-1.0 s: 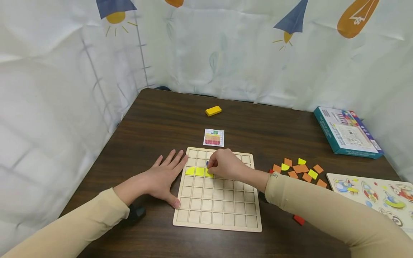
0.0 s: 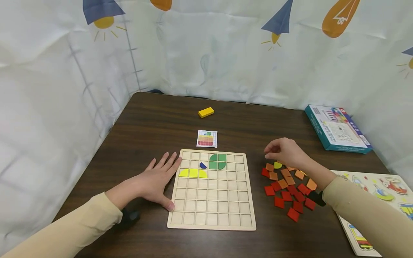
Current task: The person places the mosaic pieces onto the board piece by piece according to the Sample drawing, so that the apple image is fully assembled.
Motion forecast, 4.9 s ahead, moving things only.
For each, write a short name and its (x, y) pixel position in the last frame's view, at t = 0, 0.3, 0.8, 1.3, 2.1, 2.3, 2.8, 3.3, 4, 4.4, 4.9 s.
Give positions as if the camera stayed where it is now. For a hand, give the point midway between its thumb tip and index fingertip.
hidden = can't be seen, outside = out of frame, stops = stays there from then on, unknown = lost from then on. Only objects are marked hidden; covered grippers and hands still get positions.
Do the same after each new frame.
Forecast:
yellow quarter-circle tile: (277, 165) (277, 165) (277, 166) (276, 160) (221, 171) (215, 173) stops
right hand: (260, 157) (270, 164) (271, 168) (268, 164) (216, 171) (210, 174) (207, 176) (207, 176) (271, 156) (291, 157) (298, 172)

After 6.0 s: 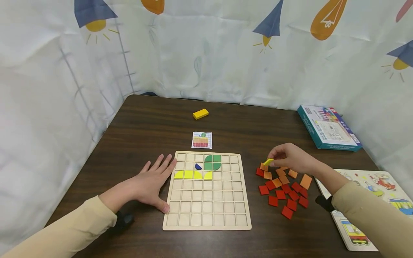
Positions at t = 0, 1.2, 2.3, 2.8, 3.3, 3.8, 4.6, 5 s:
yellow square tile: (268, 162) (217, 175) stops
yellow quarter-circle tile: (287, 158) (287, 158) (287, 158) (286, 157) (285, 154) (283, 151) (234, 168) (229, 175)
right hand: (265, 165) (214, 176) (264, 152) (281, 155) (280, 157) (276, 154) (228, 172) (221, 174)

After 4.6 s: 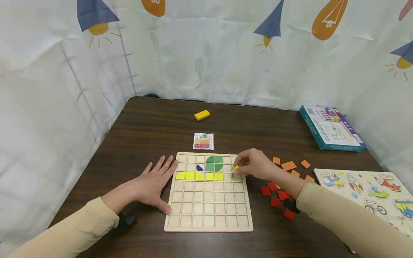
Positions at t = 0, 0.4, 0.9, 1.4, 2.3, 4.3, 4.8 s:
yellow quarter-circle tile: (236, 168) (230, 176) stops
orange square tile: (266, 167) (266, 167) (266, 167) (266, 167) (266, 167) (229, 187) (229, 187)
right hand: (229, 173) (222, 175) (221, 179) (226, 180) (268, 166) (224, 187) (223, 189)

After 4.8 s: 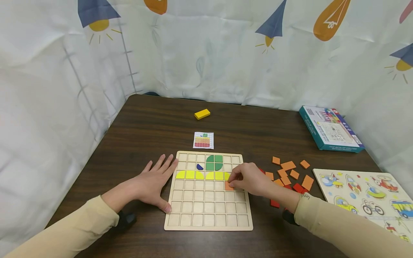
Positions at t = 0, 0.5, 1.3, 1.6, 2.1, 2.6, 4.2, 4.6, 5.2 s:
orange square tile: (269, 176) (269, 175) (269, 175) (269, 174) (238, 190) (230, 195) stops
orange square tile: (276, 160) (276, 160) (276, 160) (276, 160) (276, 160) (276, 160) (275, 161) (269, 160) (221, 183)
right hand: (223, 188) (252, 175) (264, 178) (264, 177) (235, 190) (225, 197) (271, 163) (265, 162) (217, 184)

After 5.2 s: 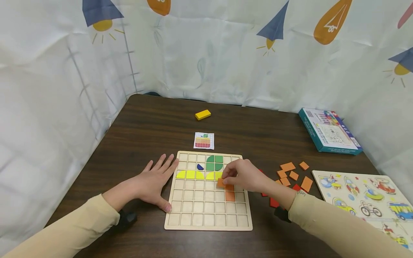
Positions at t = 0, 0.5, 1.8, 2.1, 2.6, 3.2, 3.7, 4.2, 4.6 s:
orange square tile: (291, 166) (291, 166) (291, 166) (291, 165) (292, 165) (292, 164) (287, 158) (229, 184) (220, 196)
right hand: (218, 184) (214, 187) (283, 167) (285, 167) (287, 167) (289, 167) (283, 162) (228, 184) (214, 198)

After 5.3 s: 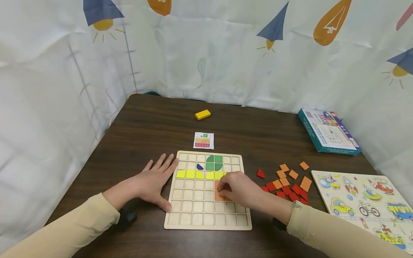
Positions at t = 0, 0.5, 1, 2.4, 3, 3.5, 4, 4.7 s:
orange square tile: (284, 168) (284, 168) (284, 168) (231, 175) (210, 185) stops
right hand: (214, 196) (263, 169) (279, 169) (229, 177) (204, 185) (202, 186) (229, 177) (275, 174)

